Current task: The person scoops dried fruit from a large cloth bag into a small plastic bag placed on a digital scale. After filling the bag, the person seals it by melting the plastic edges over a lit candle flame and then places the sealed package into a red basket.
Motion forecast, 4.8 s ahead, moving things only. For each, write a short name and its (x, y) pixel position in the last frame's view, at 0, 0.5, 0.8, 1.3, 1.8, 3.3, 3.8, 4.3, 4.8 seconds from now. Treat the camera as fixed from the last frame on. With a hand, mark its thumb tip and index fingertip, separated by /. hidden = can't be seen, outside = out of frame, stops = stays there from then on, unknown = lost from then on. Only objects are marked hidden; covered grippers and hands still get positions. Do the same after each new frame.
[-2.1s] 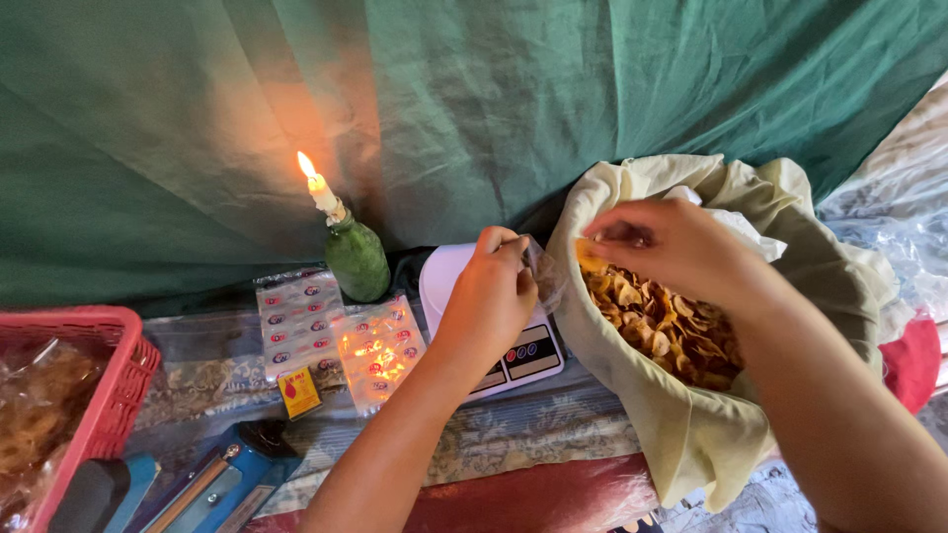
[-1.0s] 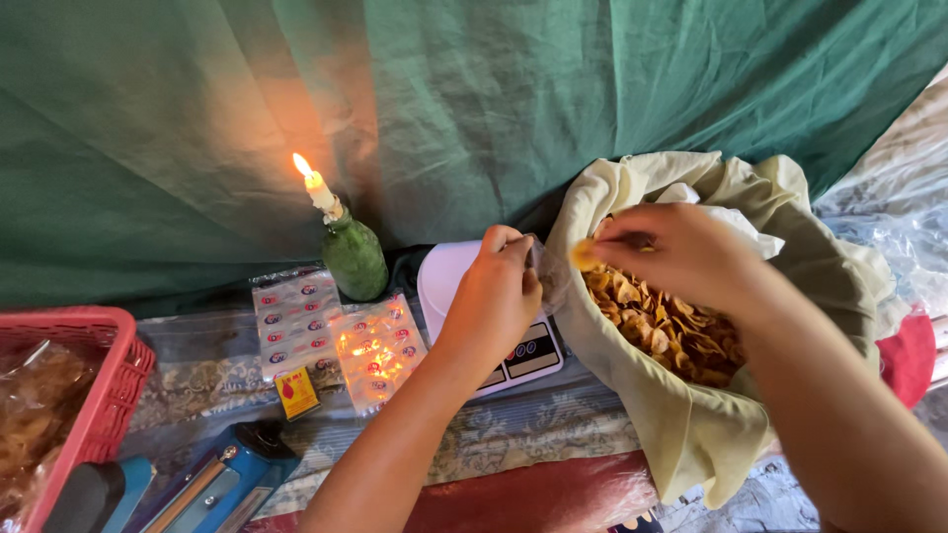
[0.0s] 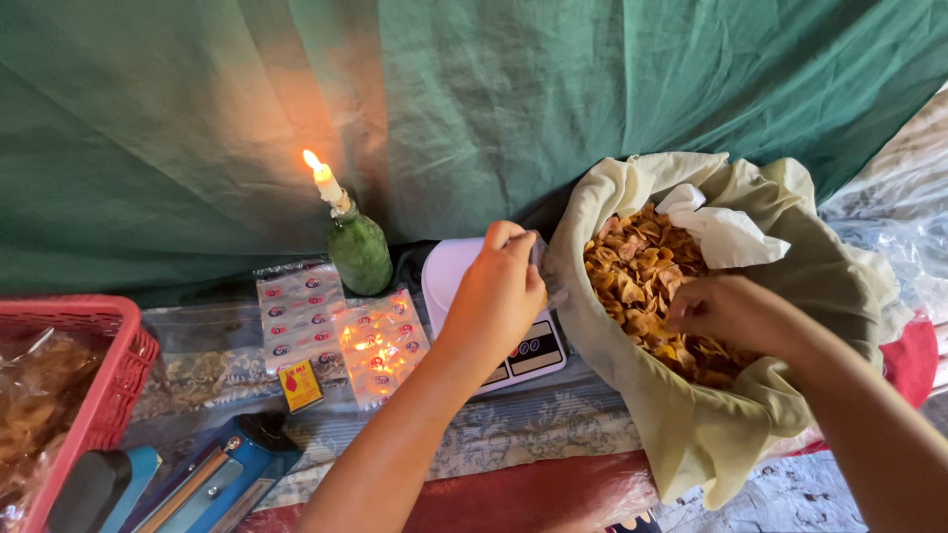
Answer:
right hand: (663, 329)/(672, 321) (594, 252)/(600, 239) (676, 328)/(661, 303) (665, 284)/(659, 277) (673, 285)/(674, 277) (582, 262)/(565, 229) (660, 298)/(677, 290) (570, 250)/(581, 239) (653, 312)/(656, 271)

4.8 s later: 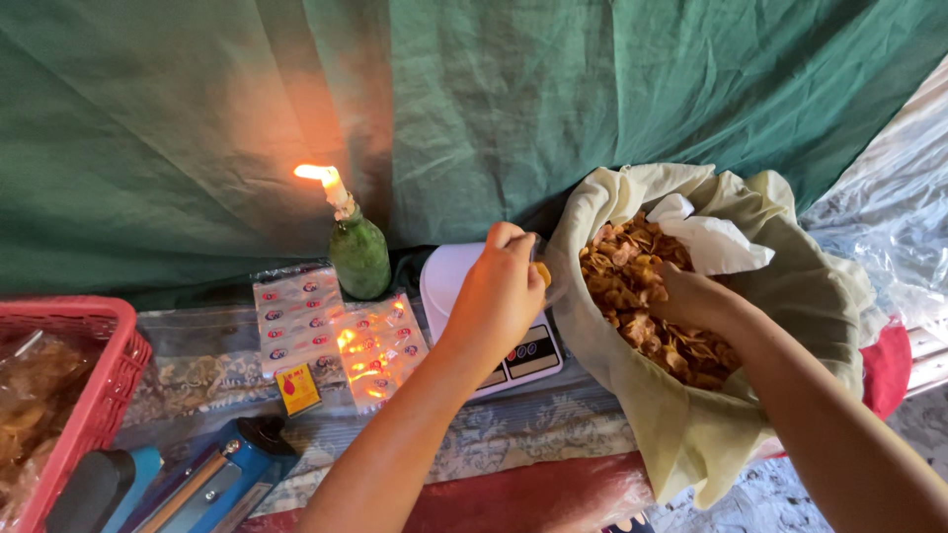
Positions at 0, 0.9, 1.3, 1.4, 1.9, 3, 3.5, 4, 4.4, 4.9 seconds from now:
small clear plastic bag: (544, 272) (536, 269) (535, 271) (533, 271) (530, 262) (533, 269) (531, 267) (536, 269) (526, 263) (535, 269)
dried fruit chip: hidden hidden (551, 238) (532, 264) hidden hidden hidden hidden hidden hidden
left hand: (531, 265)/(535, 237) (526, 266)/(527, 239) (527, 261)/(522, 234) (521, 261)/(524, 233) (515, 253)/(513, 225) (517, 262)/(517, 231) (520, 260)/(519, 232) (530, 257)/(525, 241) (514, 254)/(513, 225) (525, 263)/(523, 236)
right hand: (646, 310)/(648, 271) (610, 289)/(605, 276) (566, 243)/(566, 225) (552, 244)/(552, 224) (644, 322)/(644, 296) (651, 269)/(643, 247) (656, 270)/(649, 256) (570, 239)/(562, 222) (647, 289)/(647, 271) (609, 237)/(605, 220)

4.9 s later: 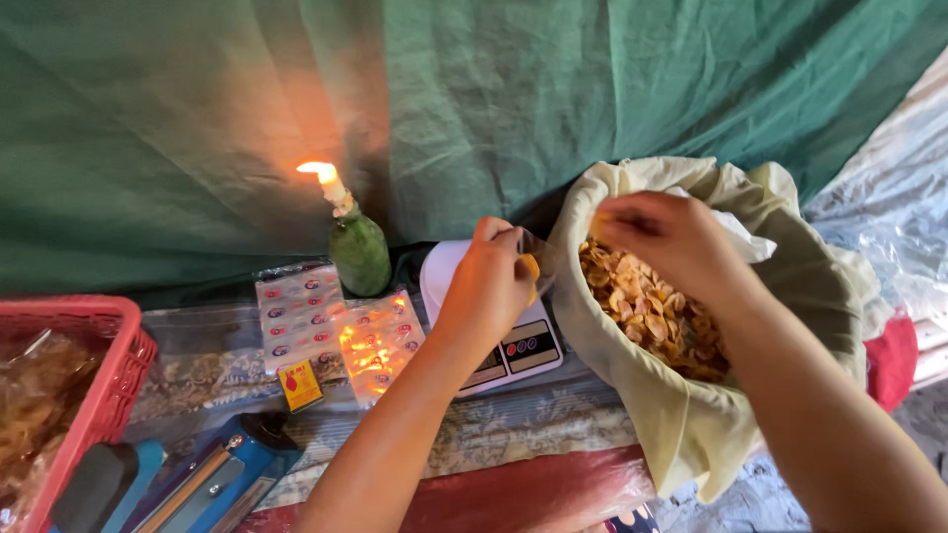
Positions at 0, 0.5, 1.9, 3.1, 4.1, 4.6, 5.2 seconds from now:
small clear plastic bag: (533, 266) (522, 258) (531, 265) (526, 262) (522, 258) (519, 261) (489, 259)
dried fruit chip: hidden hidden (616, 242) (539, 237) hidden hidden hidden
dried fruit chip: hidden hidden hidden hidden (637, 266) (525, 245) hidden
left hand: (523, 260)/(521, 233) (508, 251)/(506, 225) (518, 259)/(518, 231) (521, 256)/(515, 233) (508, 254)/(509, 226) (515, 259)/(513, 242) (476, 238)/(477, 206)
right hand: (607, 234)/(602, 217) (654, 296)/(657, 282) (622, 236)/(618, 226) (551, 230)/(552, 220) (648, 262)/(632, 249) (548, 238)/(537, 221) (529, 255)/(524, 247)

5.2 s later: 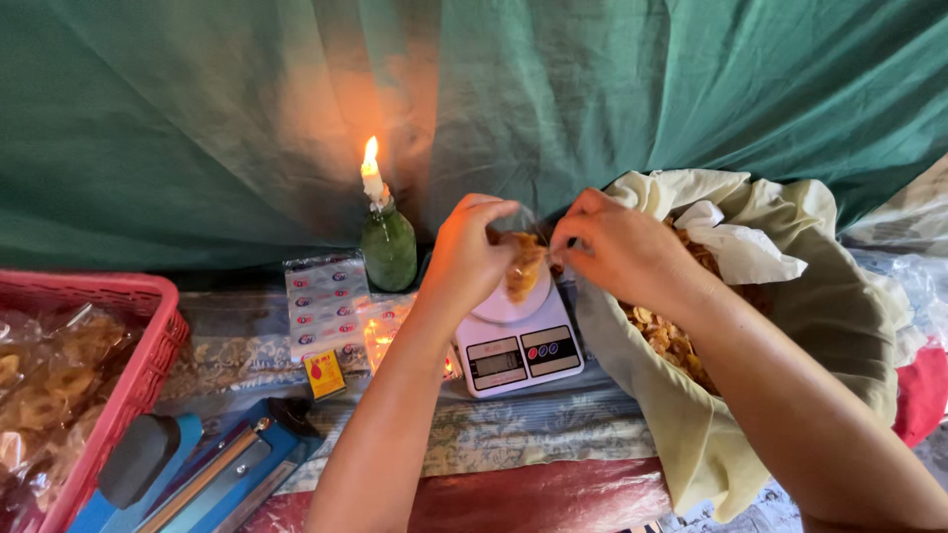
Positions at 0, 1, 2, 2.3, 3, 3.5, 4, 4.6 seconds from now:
small clear plastic bag: (523, 261) (519, 247) (537, 252) (551, 268) (545, 265) (542, 267) (511, 258) (518, 278)
dried fruit chip: hidden hidden (661, 268) (568, 226) hidden hidden hidden hidden
left hand: (509, 240)/(512, 208) (504, 235)/(503, 208) (521, 243)/(522, 214) (532, 248)/(534, 224) (527, 246)/(524, 219) (523, 249)/(524, 217) (489, 267)/(473, 267) (491, 290)/(487, 288)
right hand: (564, 258)/(560, 251) (664, 316)/(683, 303) (673, 279)/(660, 253) (587, 236)/(574, 212) (654, 272)/(653, 261) (573, 264)/(551, 247) (558, 249)/(534, 237) (566, 313)/(549, 305)

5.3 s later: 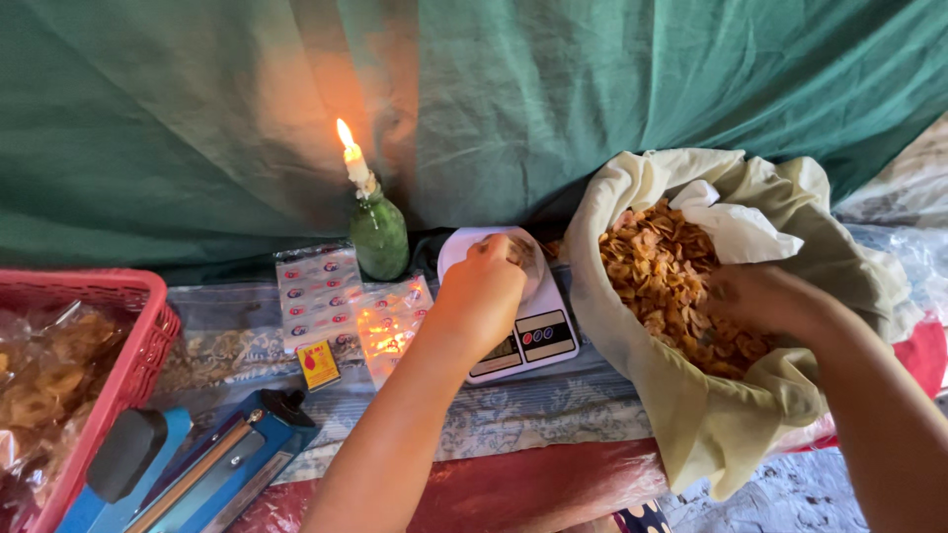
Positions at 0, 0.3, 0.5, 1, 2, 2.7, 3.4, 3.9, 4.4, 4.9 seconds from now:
small clear plastic bag: (518, 258) (521, 260) (524, 262) (528, 279) (522, 244) (524, 252) (517, 249) (512, 269) (505, 269) (515, 270)
left hand: (503, 290)/(507, 266) (501, 288)/(503, 270) (508, 269)/(516, 257) (512, 269)/(521, 254) (499, 230)/(507, 209) (500, 236)/(511, 214) (501, 238)/(510, 217) (489, 292)/(499, 283) (495, 301)/(497, 292) (499, 281)/(498, 282)
right hand: (704, 308)/(705, 283) (684, 314)/(694, 306) (678, 310)/(684, 306) (625, 271)/(629, 258) (686, 297)/(693, 279) (670, 290)/(687, 290) (532, 229)/(527, 219) (578, 266)/(581, 257) (628, 269)/(616, 245) (671, 286)/(667, 281)

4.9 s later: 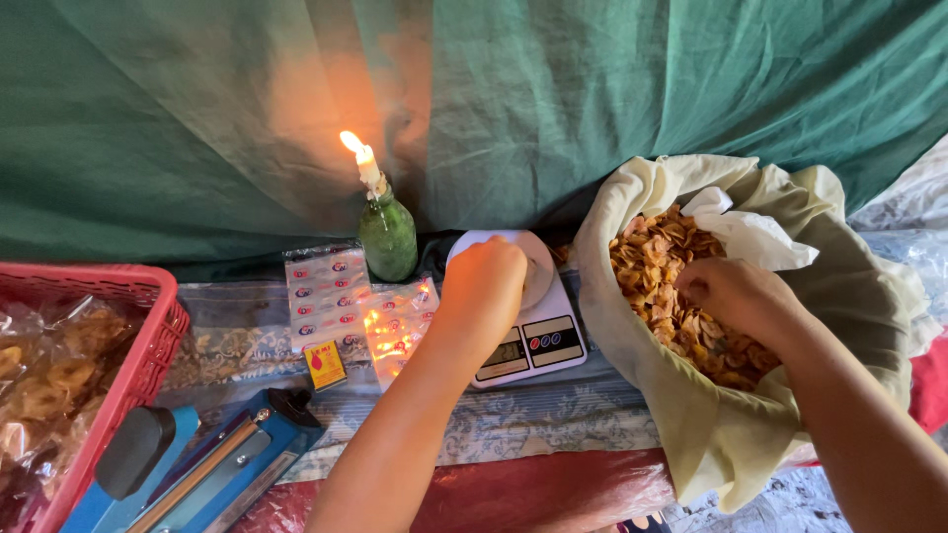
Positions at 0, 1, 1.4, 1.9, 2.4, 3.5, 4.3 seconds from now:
small clear plastic bag: (526, 271) (538, 259) (522, 274) (526, 278) (536, 282) (511, 311) (496, 193)
left hand: (509, 282)/(508, 283) (510, 245)/(529, 226) (502, 300)/(511, 291) (503, 303)/(503, 288) (477, 297)/(487, 283) (484, 294)/(457, 288) (464, 174)/(467, 173)
right hand: (684, 291)/(680, 285) (563, 247)/(550, 224) (612, 276)/(612, 259) (570, 355)/(528, 317) (589, 287)/(585, 279) (543, 289)/(539, 274) (542, 159)/(543, 126)

